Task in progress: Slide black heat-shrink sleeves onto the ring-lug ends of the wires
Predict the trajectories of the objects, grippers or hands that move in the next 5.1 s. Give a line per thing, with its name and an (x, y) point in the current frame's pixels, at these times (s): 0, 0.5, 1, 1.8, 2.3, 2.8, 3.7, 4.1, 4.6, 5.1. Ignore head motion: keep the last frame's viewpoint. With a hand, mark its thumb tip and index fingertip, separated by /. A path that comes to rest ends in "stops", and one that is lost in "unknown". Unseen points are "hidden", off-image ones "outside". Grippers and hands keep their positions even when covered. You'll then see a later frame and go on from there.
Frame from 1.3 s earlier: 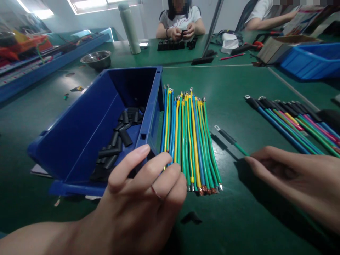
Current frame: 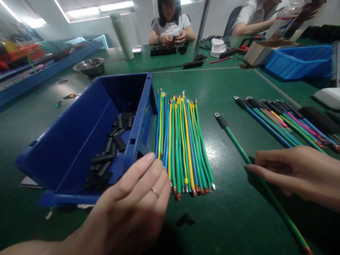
black heat-shrink sleeve: (221, 122) (223, 112) (217, 101) (237, 103) (234, 100) stops
left hand: (168, 191)/(169, 178) (154, 198)/(169, 182) (158, 196)/(169, 181) (157, 199)/(167, 181) (154, 200)/(168, 189) (162, 203)/(167, 187) (164, 201)/(171, 183) (162, 205)/(168, 188) (157, 210)/(166, 195) (161, 203)/(173, 189)
right hand: (243, 169)/(266, 187) (244, 168)/(268, 191) (245, 155)/(259, 171) (257, 158)/(284, 171) unknown

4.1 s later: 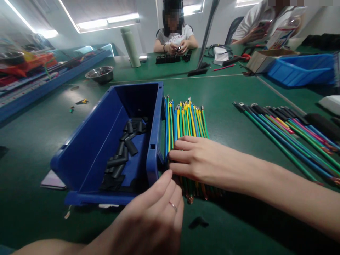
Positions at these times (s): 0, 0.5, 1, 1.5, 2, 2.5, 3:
yellow wire with ring lug: hidden hidden hidden hidden (173, 130) (201, 131) (234, 131)
left hand: (177, 207)/(178, 191) (171, 212)/(176, 198) (173, 205)/(183, 192) (156, 212)/(174, 195) (170, 204)/(182, 192) (187, 225)/(198, 209) unknown
right hand: (171, 174)/(178, 175) (173, 173)/(180, 173) (168, 167)/(176, 168) (169, 168)/(180, 170) (171, 158)/(178, 160) (213, 141)/(201, 133) (241, 151)/(232, 156)

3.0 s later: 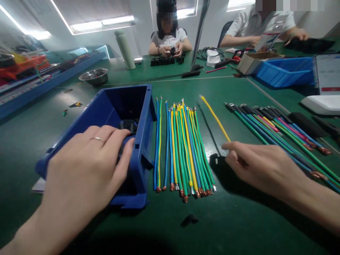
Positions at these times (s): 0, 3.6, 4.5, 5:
yellow wire with ring lug: (223, 131) (223, 144) (215, 169) (223, 193)
right hand: (230, 150)/(222, 155) (227, 152)/(219, 147) (220, 171)/(207, 174) (230, 194)/(206, 184)

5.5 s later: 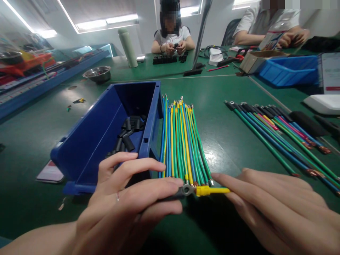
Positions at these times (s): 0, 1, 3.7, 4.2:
yellow wire with ring lug: (222, 191) (214, 197) (220, 191) (217, 195)
black heat-shrink sleeve: (175, 195) (183, 199) (191, 188) (194, 193)
left hand: (158, 183)/(169, 195) (170, 193)/(182, 191) (162, 186)/(175, 181) (198, 209)/(190, 184)
right hand: (230, 187)/(208, 181) (225, 193)/(209, 197) (231, 192)/(209, 183) (236, 200)/(205, 194)

